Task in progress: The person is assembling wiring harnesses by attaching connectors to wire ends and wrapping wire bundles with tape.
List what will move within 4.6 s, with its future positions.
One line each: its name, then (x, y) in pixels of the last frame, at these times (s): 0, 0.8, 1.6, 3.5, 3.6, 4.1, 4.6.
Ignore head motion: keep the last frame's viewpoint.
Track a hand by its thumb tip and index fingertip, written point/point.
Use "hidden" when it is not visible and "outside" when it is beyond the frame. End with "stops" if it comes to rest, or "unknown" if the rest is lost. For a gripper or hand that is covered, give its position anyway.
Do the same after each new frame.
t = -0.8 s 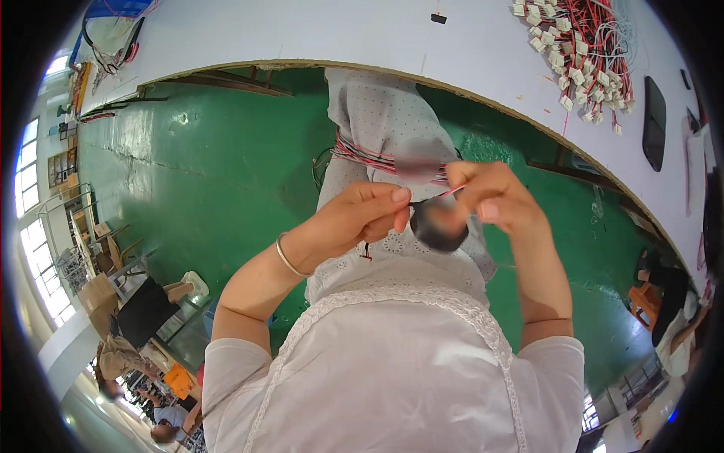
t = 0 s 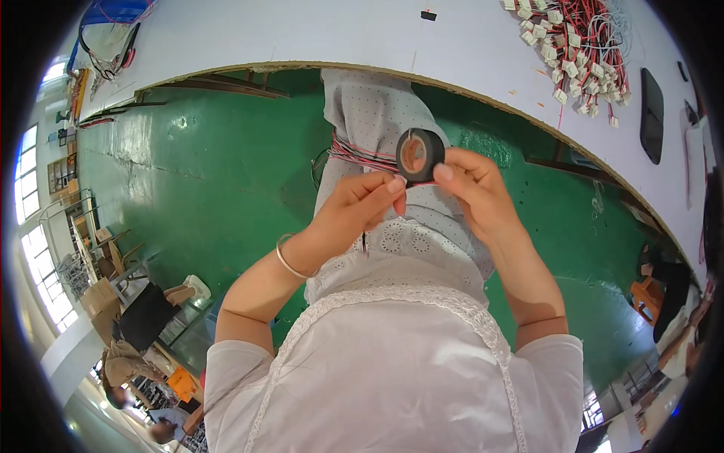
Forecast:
black tape roll: (420, 155) (411, 175) (428, 229) (400, 139) (412, 139) (422, 200) (419, 150)
taped wire harness with white connector: (409, 186) (398, 185) (409, 206) (399, 169) (400, 171) (406, 180) (412, 180)
left hand: (399, 185)/(397, 208) (405, 196)/(398, 172) (362, 192)/(369, 183) (381, 184)/(380, 176) (388, 178)/(382, 171) (397, 188)/(392, 193) (401, 180)/(392, 188)
right hand: (433, 170)/(418, 170) (427, 185)/(424, 161) (432, 213)/(429, 205) (417, 140)/(414, 158) (441, 144)/(430, 165) (431, 184)/(455, 198) (434, 171)/(422, 163)

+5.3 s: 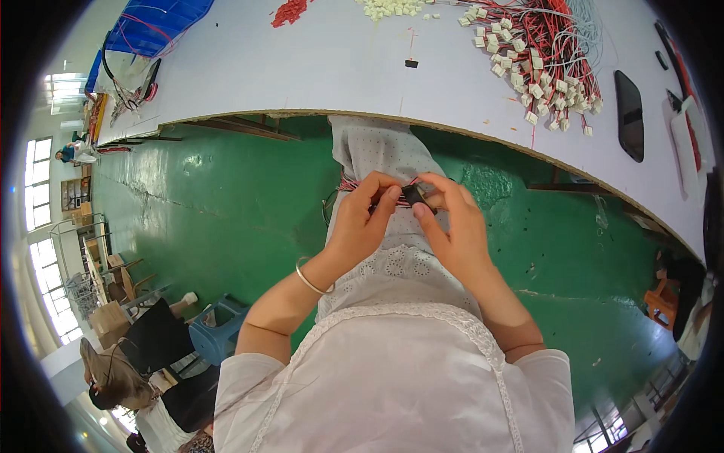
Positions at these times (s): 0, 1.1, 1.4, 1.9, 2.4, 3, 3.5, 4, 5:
black tape roll: (414, 195) hidden hidden (452, 57) stops
taped wire harness with white connector: (403, 193) (388, 226) (298, 232) (241, 238) (277, 251) (310, 205) (352, 233) (507, 276) (390, 202)
left hand: (398, 193)/(399, 192) (377, 218)/(375, 214) (310, 219)/(306, 213) (240, 248)/(224, 240) (243, 241)/(243, 242) (313, 222)/(304, 208) (231, 170)/(253, 142) (378, 272)/(384, 272) (332, 194)/(334, 188)
right hand: (421, 211)/(425, 181) (409, 195)/(408, 199) (454, 139)/(452, 130) (319, 173)/(306, 151) (281, 236)/(296, 255) (319, 200)/(333, 218) (383, 224)/(390, 231) (508, 278)/(491, 283) (497, 207)/(495, 219)

